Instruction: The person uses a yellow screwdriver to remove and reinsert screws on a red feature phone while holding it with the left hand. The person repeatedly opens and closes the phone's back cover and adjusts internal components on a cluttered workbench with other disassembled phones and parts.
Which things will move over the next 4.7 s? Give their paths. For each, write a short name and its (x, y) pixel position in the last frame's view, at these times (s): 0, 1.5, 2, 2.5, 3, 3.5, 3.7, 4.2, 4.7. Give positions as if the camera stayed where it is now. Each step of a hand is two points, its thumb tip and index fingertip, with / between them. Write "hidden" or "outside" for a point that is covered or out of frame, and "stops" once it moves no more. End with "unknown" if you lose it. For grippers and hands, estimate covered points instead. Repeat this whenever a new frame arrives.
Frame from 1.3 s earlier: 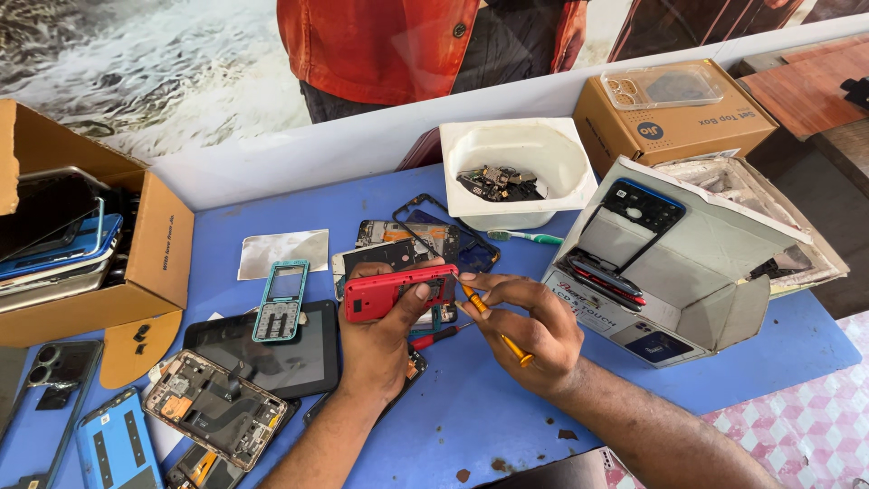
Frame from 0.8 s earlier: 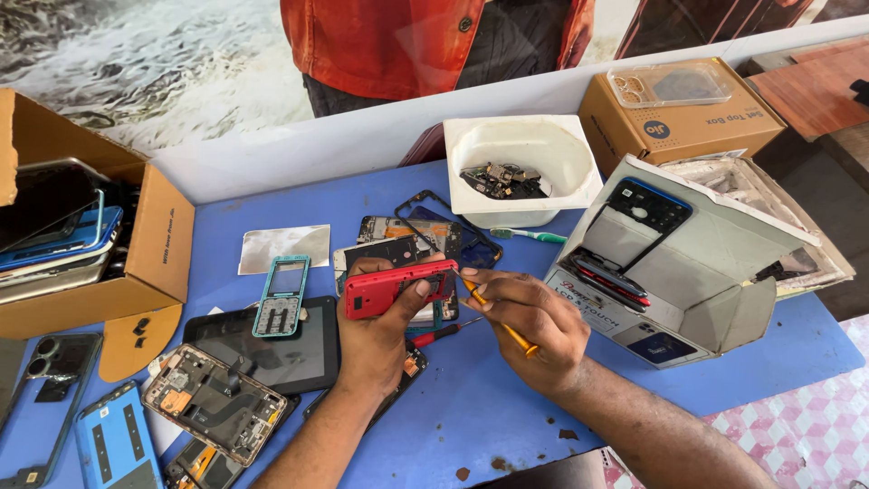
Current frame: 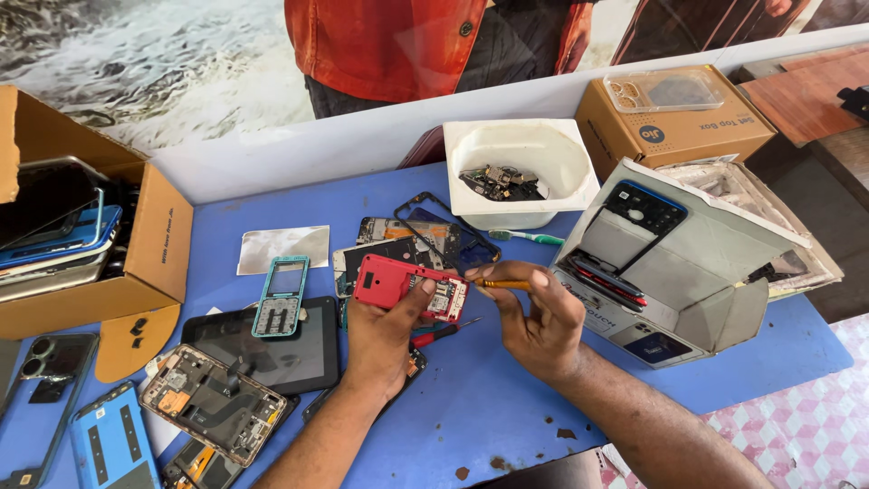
yellow screwdriver: (502, 284) (509, 298) (510, 297) (501, 297) (487, 291) (487, 288) (483, 294) (484, 293) (490, 300)
right hand: (493, 289)/(535, 276) (487, 296)/(531, 299) (487, 298)/(533, 299) (477, 298)/(523, 300) (483, 285)/(499, 285) (482, 288)/(497, 273) (462, 315)/(485, 295) (476, 304)/(494, 293) (481, 303)/(500, 306)

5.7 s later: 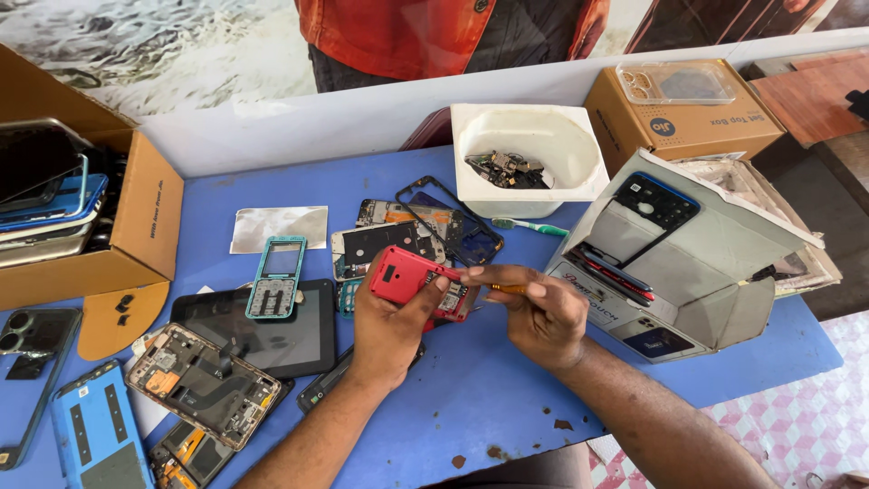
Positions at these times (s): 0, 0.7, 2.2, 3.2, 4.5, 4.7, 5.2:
yellow screwdriver: (509, 288) (508, 290) (504, 282) (501, 286) (511, 276) (518, 270) (508, 281)
right hand: (497, 279)/(527, 275) (475, 306)/(524, 291) (493, 285)/(520, 280) (472, 306)/(513, 291) (485, 296)/(542, 269) (502, 272)/(549, 247) (488, 287)/(530, 280)

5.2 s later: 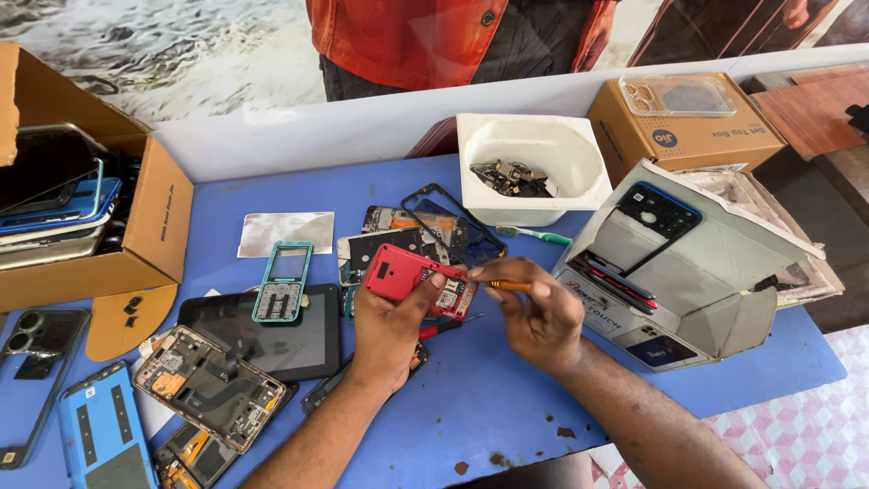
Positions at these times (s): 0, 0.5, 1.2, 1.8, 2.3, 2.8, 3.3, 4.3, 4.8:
yellow screwdriver: (511, 287) (508, 288) (520, 307) (518, 306) (511, 312) (495, 316) (495, 305) stops
left hand: (441, 277)/(443, 261) (443, 281)/(447, 263) (458, 291)/(443, 275) (457, 288)/(444, 273) (459, 287)/(447, 273) (456, 285)/(447, 282) stops
right hand: (491, 292)/(533, 285) (494, 289)/(525, 289) (500, 303)/(565, 311) (498, 301)/(555, 306) (485, 303)/(529, 316) (468, 310)/(494, 317) (479, 299)/(506, 298) (475, 308)/(497, 304) (473, 311)/(497, 304)

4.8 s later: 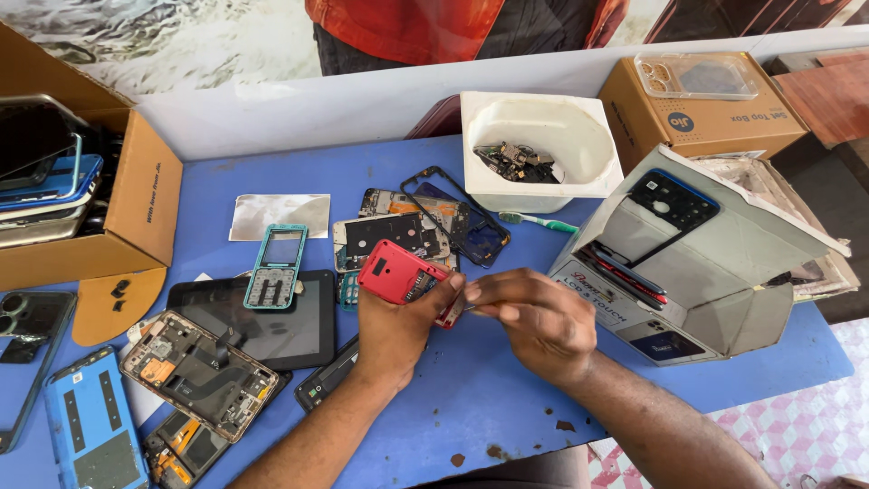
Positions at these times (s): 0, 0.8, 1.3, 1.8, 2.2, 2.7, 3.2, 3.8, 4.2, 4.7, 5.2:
right hand: (476, 307)/(503, 302) (472, 322)/(512, 306) (485, 308)/(527, 304) (477, 311)/(514, 316) (473, 315)/(508, 322) (484, 313)/(518, 309) (494, 303)/(513, 313) (487, 310)/(509, 317) (489, 302)/(504, 318) (474, 323)/(512, 329) (479, 304)/(521, 303)

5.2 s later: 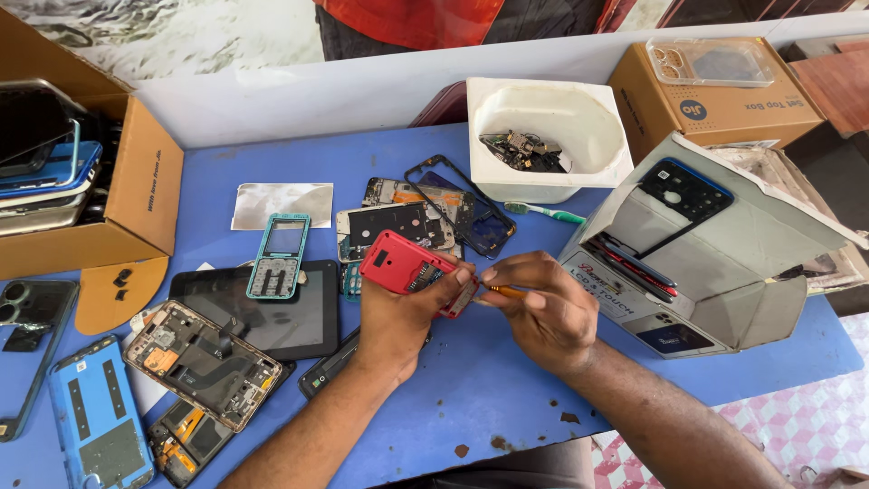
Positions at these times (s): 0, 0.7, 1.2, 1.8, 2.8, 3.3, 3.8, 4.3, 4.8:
yellow screwdriver: (513, 292) (514, 286) (516, 286) (521, 289) (537, 285) (541, 297) (539, 300) (529, 302) (519, 307)
right hand: (484, 292)/(528, 291) (501, 286)/(528, 288) (506, 281)/(531, 272) (508, 291)/(542, 286) (530, 282)/(576, 274) (516, 291)/(562, 289) (500, 295)/(549, 298) (492, 298)/(537, 302) (482, 306)/(522, 309)

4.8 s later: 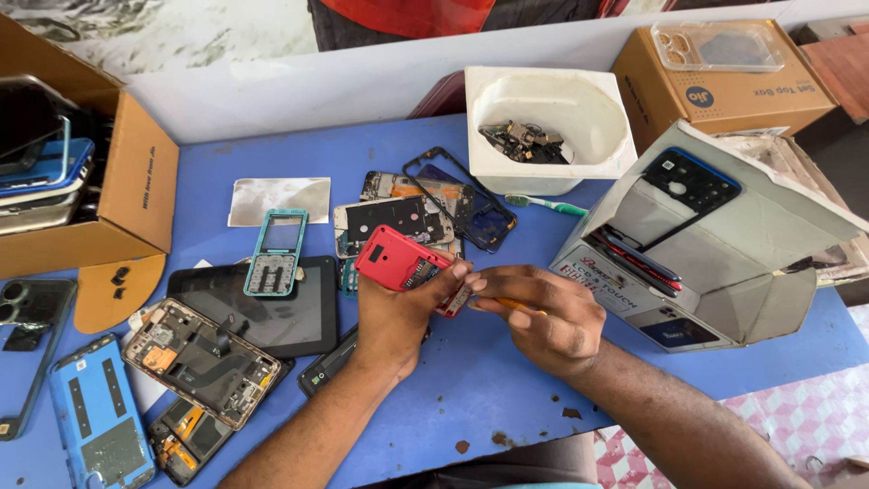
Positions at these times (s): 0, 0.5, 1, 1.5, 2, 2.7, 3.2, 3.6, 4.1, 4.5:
red feature phone: (413, 270) (416, 271) (412, 270) (408, 268) (410, 270) (413, 268) (411, 268) (425, 281) (425, 239) (418, 237)
yellow screwdriver: (515, 304) (505, 300) (498, 288) (507, 285) (506, 288) (558, 261) (562, 232) (525, 300) (535, 285) (522, 297)
left hand: (460, 268)/(453, 260) (462, 267)/(456, 260) (458, 266)/(444, 254) (456, 262)/(442, 247) (458, 260)/(446, 250) (461, 264)/(452, 255) (457, 271)/(444, 253) (472, 305)/(462, 265) (446, 263)/(419, 210) (437, 256)/(414, 210)
right hand: (477, 303)/(516, 307) (483, 299)/(502, 305) (487, 288)/(503, 284) (494, 285)/(505, 285) (481, 296)/(505, 293) (539, 261)/(562, 256) (545, 239)/(585, 203) (473, 291)/(495, 267) (489, 269)/(557, 205) (508, 266)/(474, 247)

